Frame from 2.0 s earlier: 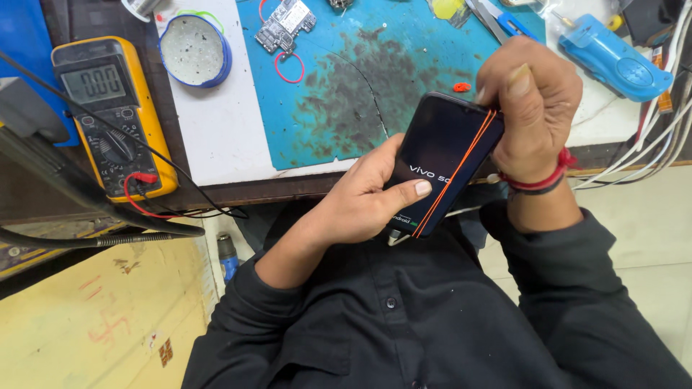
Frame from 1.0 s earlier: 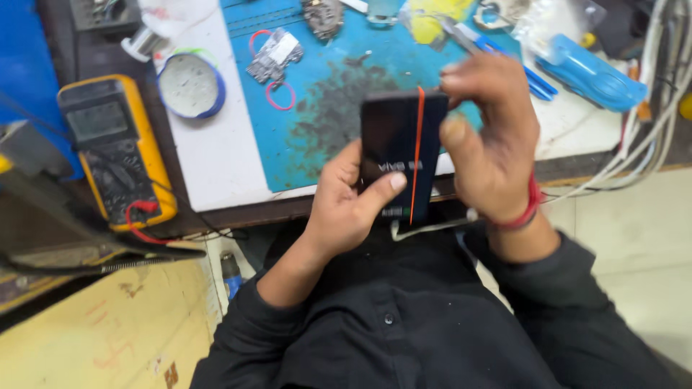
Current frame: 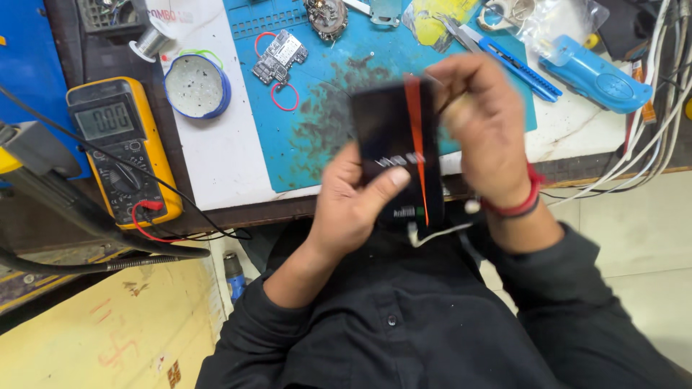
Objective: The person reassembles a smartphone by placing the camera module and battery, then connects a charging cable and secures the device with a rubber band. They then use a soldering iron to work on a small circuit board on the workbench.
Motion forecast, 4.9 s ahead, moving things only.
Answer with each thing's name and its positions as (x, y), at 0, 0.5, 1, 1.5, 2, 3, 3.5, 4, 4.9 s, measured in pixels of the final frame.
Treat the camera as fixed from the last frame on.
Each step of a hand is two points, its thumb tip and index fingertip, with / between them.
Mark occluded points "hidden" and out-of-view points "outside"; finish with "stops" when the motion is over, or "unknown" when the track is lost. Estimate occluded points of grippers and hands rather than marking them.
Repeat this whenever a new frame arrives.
black Vivo smartphone: (398, 155) (398, 221) (373, 135) (369, 147) stops
orange rubber band: (418, 149) (402, 203) (361, 135) (357, 148) stops
orange rubber band: (448, 108) (448, 108) (424, 161) (408, 199) (426, 192) (408, 210) (408, 200) (387, 213) (442, 225)
white charging cable: (430, 237) (390, 136) (351, 39) (354, 57) stops
left hand: (398, 173)/(401, 145) (392, 232)/(399, 210) (378, 154)/(382, 127) (386, 213)/(377, 174) (349, 191)/(348, 187) (391, 215)/(396, 206) (352, 185)/(356, 180) (332, 189)/(333, 184) (434, 255)/(431, 240)
right hand: (425, 128)/(425, 113) (432, 177)/(424, 163) (452, 115)/(460, 103) (425, 200)/(429, 179) (446, 187)/(471, 183) (419, 213)/(434, 200) (462, 208)/(470, 199) (435, 241)/(443, 244) (424, 274)/(447, 160)

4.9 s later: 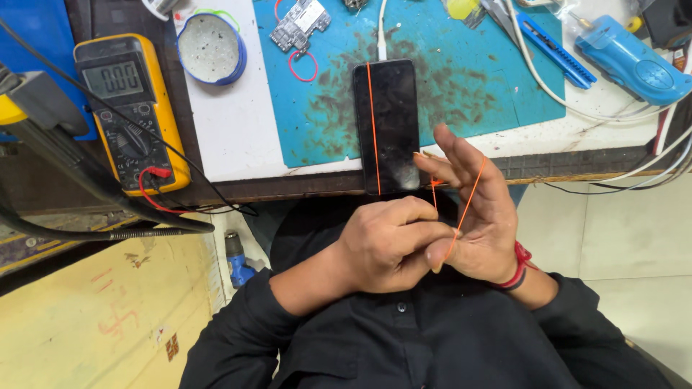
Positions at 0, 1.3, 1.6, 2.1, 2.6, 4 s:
black Vivo smartphone: (387, 128) (387, 128) (396, 128) (427, 171) (430, 150) (451, 200)
orange rubber band: (374, 129) (374, 129) (380, 142) (390, 166) (402, 195) (408, 229)
orange rubber band: (456, 211) (475, 155) (455, 162) (443, 150) (439, 163) (443, 204)
white charging cable: (382, 26) (382, 26) (382, 26) (454, 60) (402, 23) (471, 68)
left hand: (447, 242)/(445, 226) (395, 204)/(398, 62) (397, 197)/(410, 55) (404, 227)/(455, 147) (438, 234)/(413, 76) (417, 269)/(466, 149)
right hand: (436, 260)/(468, 144) (437, 189)/(487, 98) (419, 202)/(458, 105) (435, 188)/(422, 109) (438, 252)/(414, 198) (491, 90)/(469, 117)

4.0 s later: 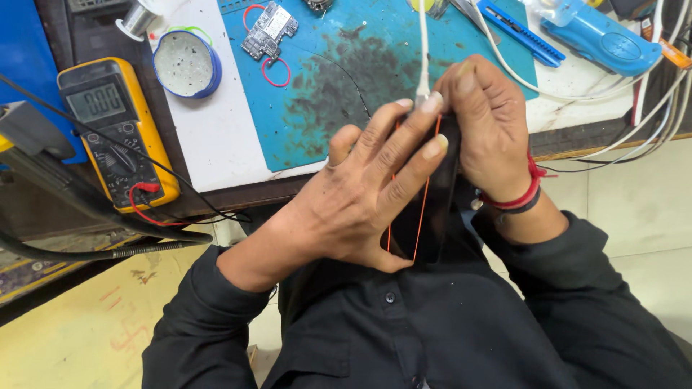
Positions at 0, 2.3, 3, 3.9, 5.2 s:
grey shielded circuit board: (269, 31) (269, 31) outside outside outside
left hand: (409, 262)/(439, 138) (381, 161)/(369, 136) (358, 171)/(348, 152) (331, 166)/(318, 145) (359, 209)/(378, 189)

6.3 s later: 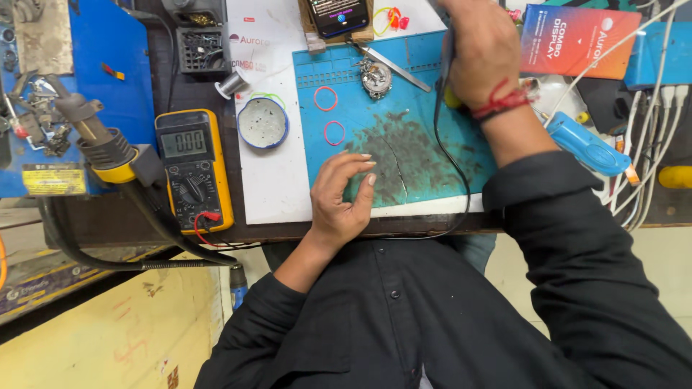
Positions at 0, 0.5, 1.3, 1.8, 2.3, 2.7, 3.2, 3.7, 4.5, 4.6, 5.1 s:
small green circuit board: hidden (395, 136) (388, 152) (388, 151) (387, 151) (387, 151) stops
dark grey soldering iron: (447, 52) (485, 142) (457, 196) (452, 201) (452, 201) (452, 201) (464, 187) (449, 194) (456, 193) (463, 189) (476, 185)
left hand: (371, 177)/(367, 166) (384, 177)/(382, 136) (381, 172)/(384, 152) (389, 173)/(386, 159) (390, 172)/(387, 158) (389, 173)/(388, 157) (383, 174)/(384, 150) (383, 182)/(389, 159) (381, 164)/(380, 139) (379, 135)/(367, 100) (380, 103)/(365, 61)
right hand: (457, 29)/(445, 5) (470, 156)/(490, 121) (425, 177)/(433, 169) (417, 179)/(424, 173) (417, 179)/(424, 173) (417, 180)/(423, 175) (424, 171)/(435, 161) (418, 175)/(426, 171) (423, 172)/(431, 168) (429, 169)/(436, 164) (447, 164)/(454, 159)

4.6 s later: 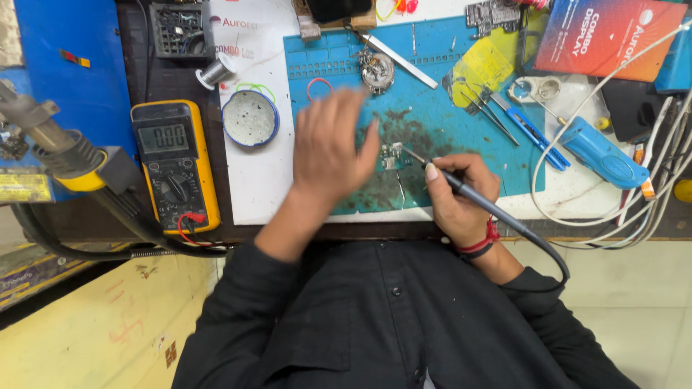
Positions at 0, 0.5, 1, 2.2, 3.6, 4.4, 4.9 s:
dark grey soldering iron: (465, 190) (479, 186) (485, 185) (459, 199) (458, 199) (458, 188) (450, 200)
round metal solder-covered holder: (376, 71) (375, 71) (413, 87) (433, 79) stops
left hand: (378, 130)/(366, 91) (381, 92)/(366, 45) (406, 107)/(405, 65) (391, 172)/(390, 152) stops
right hand: (431, 167)/(438, 162) (450, 162)/(457, 157) (459, 163)/(464, 156) (424, 173)/(433, 173) (423, 173)/(432, 171) (423, 171)/(440, 163) (412, 178)/(430, 174)

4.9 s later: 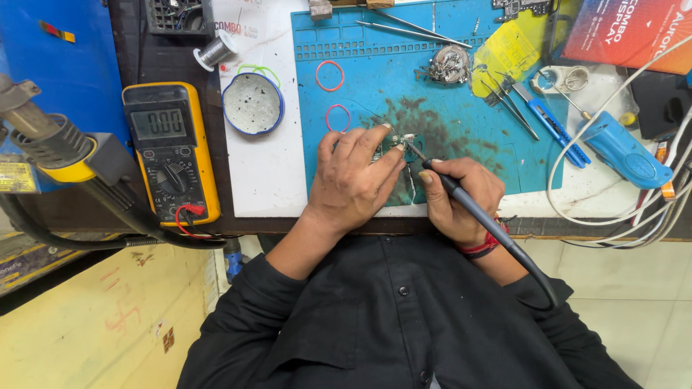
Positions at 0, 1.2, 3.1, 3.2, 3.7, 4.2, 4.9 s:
small green circuit board: (397, 147) (397, 146) (396, 147) (396, 146) (396, 147) (396, 146) (399, 126)
left hand: (400, 166)/(399, 148) (399, 165)/(398, 148) (399, 165)/(399, 149) (399, 165)/(399, 148) (399, 165)/(399, 148) (400, 165)/(399, 148) (384, 157)/(387, 139)
right hand: (421, 170)/(440, 167) (424, 168)/(439, 167) (429, 167)/(441, 167) (431, 166)/(442, 167) (431, 166)/(442, 169) (431, 166)/(442, 169) (421, 162)/(431, 135)

